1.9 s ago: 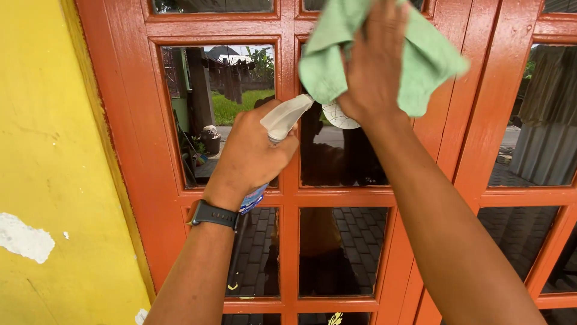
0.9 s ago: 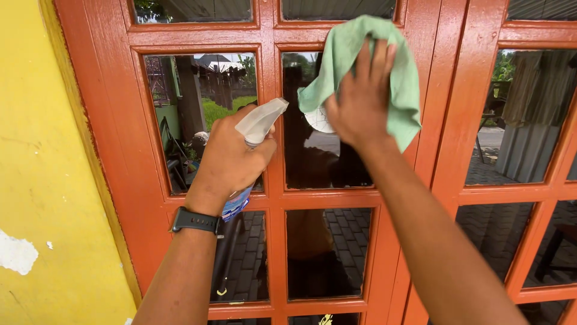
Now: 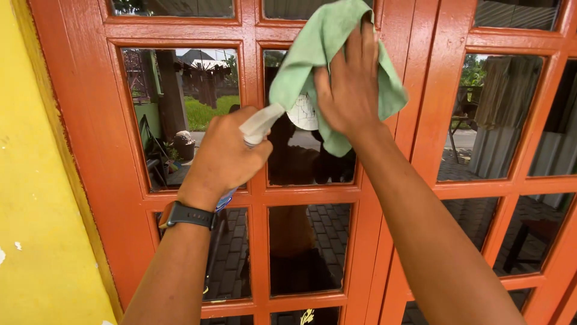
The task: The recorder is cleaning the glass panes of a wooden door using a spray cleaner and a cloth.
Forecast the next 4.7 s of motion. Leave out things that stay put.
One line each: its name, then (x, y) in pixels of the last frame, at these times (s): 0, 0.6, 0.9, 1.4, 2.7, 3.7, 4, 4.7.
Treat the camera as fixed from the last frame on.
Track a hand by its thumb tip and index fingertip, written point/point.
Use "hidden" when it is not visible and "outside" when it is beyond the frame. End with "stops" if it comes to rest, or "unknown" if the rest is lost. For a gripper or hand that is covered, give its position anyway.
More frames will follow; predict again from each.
clear spray bottle: (243, 153) (239, 155) (240, 155) (242, 160) (233, 157) (229, 159) (243, 161) (244, 160)
light green cloth: (335, 74) (334, 147) (329, 199) (299, 212) (289, 209) (301, 213) (309, 180) (320, 186)
left hand: (265, 143)/(265, 131) (260, 139)/(260, 130) (264, 145)/(265, 136) (262, 148)/(261, 138) (254, 137)/(250, 128) (252, 136)/(251, 129) (266, 144)/(265, 135) (267, 146)/(265, 135)
right hand: (318, 77)/(334, 40) (317, 153)/(326, 125) (319, 202)/(326, 191) (294, 213)/(299, 200) (275, 220)/(280, 202) (296, 214)/(303, 196) (298, 177)/(305, 156) (312, 184)/(323, 171)

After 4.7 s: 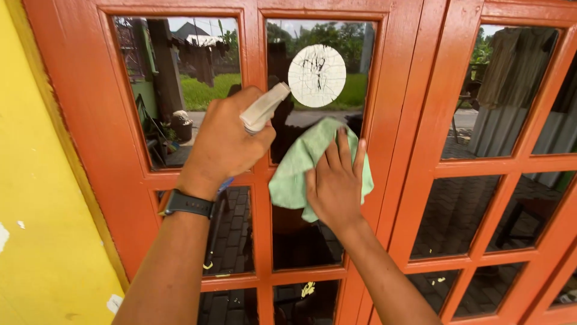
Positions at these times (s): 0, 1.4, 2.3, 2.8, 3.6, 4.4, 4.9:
clear spray bottle: (245, 141) (232, 137) (235, 139) (238, 136) (231, 135) (235, 140) (241, 137)
light green cloth: (321, 168) (329, 104) (293, 132) (285, 80) (347, 190) (290, 176) (317, 40)
left hand: (268, 126)/(267, 115) (260, 116)/(271, 91) (259, 116)/(262, 96) (260, 117)/(257, 103) (254, 112)/(253, 103) (256, 122)/(254, 109) (263, 120)/(262, 111)
right hand: (314, 166)/(324, 153) (292, 125)/(301, 101) (274, 147)/(284, 122) (273, 79)/(276, 57) (343, 194)/(357, 172) (290, 192)/(288, 157) (306, 42)/(315, 20)

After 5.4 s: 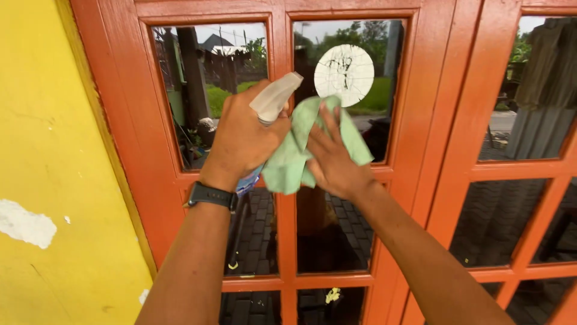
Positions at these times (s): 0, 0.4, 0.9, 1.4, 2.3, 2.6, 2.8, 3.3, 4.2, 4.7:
clear spray bottle: (260, 135) (276, 135) (280, 136) (281, 141) (281, 129) (279, 154) (271, 156) (266, 133) (255, 136) (258, 136)
light green cloth: (316, 144) (345, 124) (349, 133) (355, 155) (356, 142) (347, 194) (340, 203) (302, 153) (353, 83) (357, 173)
left hand: (285, 118)/(287, 100) (292, 130)/(294, 110) (297, 130)/(293, 111) (296, 136)/(293, 120) (291, 124)/(287, 98) (285, 151)/(279, 137) (283, 145)/(278, 130) (300, 109)/(286, 73) (281, 116)/(271, 92) (280, 116)/(271, 87)
right hand: (310, 159)/(301, 134) (331, 125)/(326, 97) (338, 139)/(351, 107) (349, 152)/(362, 123) (355, 145)/(371, 121) (353, 203)/(365, 182) (332, 216)/(340, 198) (277, 146)/(291, 113) (359, 78)/(376, 46) (371, 173)/(375, 153)

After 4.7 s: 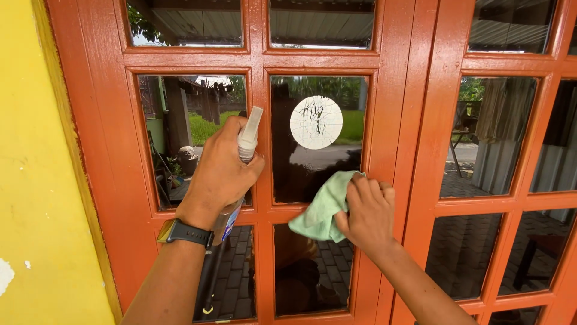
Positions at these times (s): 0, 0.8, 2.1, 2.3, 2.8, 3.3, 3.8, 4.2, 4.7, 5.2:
clear spray bottle: (239, 174) (245, 172) (246, 173) (248, 171) (261, 172) (251, 174) (239, 174) (238, 171) (244, 174) (242, 173)
light green cloth: (332, 206) (302, 188) (300, 215) (332, 114) (314, 187) (355, 98) (331, 155) (334, 204) (342, 121) (286, 127)
left hand: (259, 156)/(251, 131) (262, 161)/(256, 134) (265, 162)/(258, 134) (266, 161)/(261, 134) (272, 166)/(269, 138) (264, 176)/(259, 143) (256, 158)/(250, 137) (253, 154)/(246, 130) (263, 160)/(256, 133) (259, 157)/(252, 127)
right hand: (344, 205)/(347, 187) (289, 208)/(288, 174) (290, 231)/(285, 201) (314, 122)/(334, 89) (302, 199)/(309, 173) (330, 112)/(350, 101) (313, 157)/(322, 128) (321, 218)/(325, 193) (321, 114)/(335, 84) (270, 119)/(269, 89)

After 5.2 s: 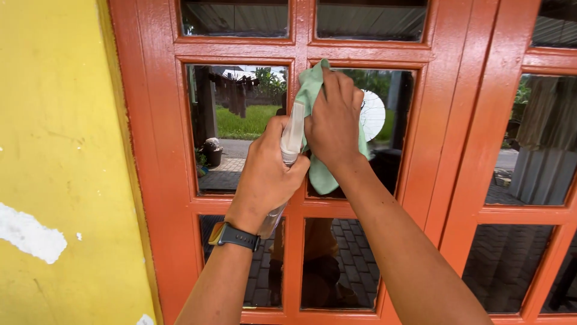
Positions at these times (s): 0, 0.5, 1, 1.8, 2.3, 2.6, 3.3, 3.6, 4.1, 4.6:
light green cloth: (326, 125) (326, 191) (347, 109) (381, 96) (379, 122) (378, 143) (372, 153) (372, 157) (367, 197) (387, 121)
left hand: (302, 154)/(295, 124) (296, 152)/(287, 127) (302, 156)/(296, 126) (304, 157)/(296, 130) (314, 156)/(309, 128) (307, 153)/(302, 129) (303, 153)/(297, 132) (303, 154)/(295, 132) (303, 154)/(297, 130) (311, 159)/(303, 129)
right hand: (309, 116)/(311, 85) (310, 207)/(315, 181) (311, 124)/(326, 95) (366, 115)/(382, 87) (356, 127)/(367, 96) (350, 145)/(366, 115) (352, 162)/(367, 143) (349, 163)/(368, 140) (348, 203)/(364, 186) (365, 101)/(388, 83)

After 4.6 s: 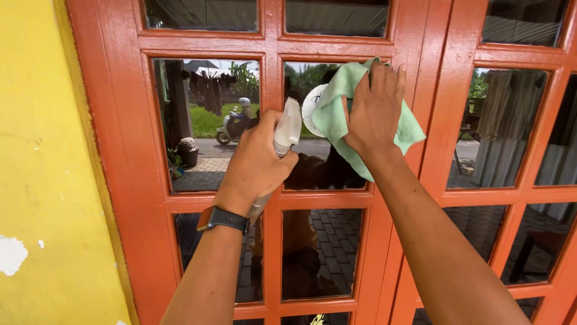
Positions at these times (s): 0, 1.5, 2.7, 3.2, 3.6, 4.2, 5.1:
clear spray bottle: (275, 161) (270, 159) (271, 162) (270, 167) (268, 165) (282, 163) (295, 167)
light green cloth: (365, 116) (316, 150) (349, 146) (316, 195) (370, 82) (350, 166) (345, 113)
left hand: (295, 153)/(286, 123) (289, 149)/(283, 120) (292, 152)/(287, 127) (289, 153)/(280, 126) (289, 150)/(282, 126) (300, 155)/(296, 124) (313, 167)/(311, 136)
right hand: (344, 96)/(365, 79) (299, 167)/(298, 139) (335, 150)/(342, 129) (300, 198)/(312, 189) (344, 93)/(364, 84) (328, 178)/(341, 173) (336, 104)/(354, 78)

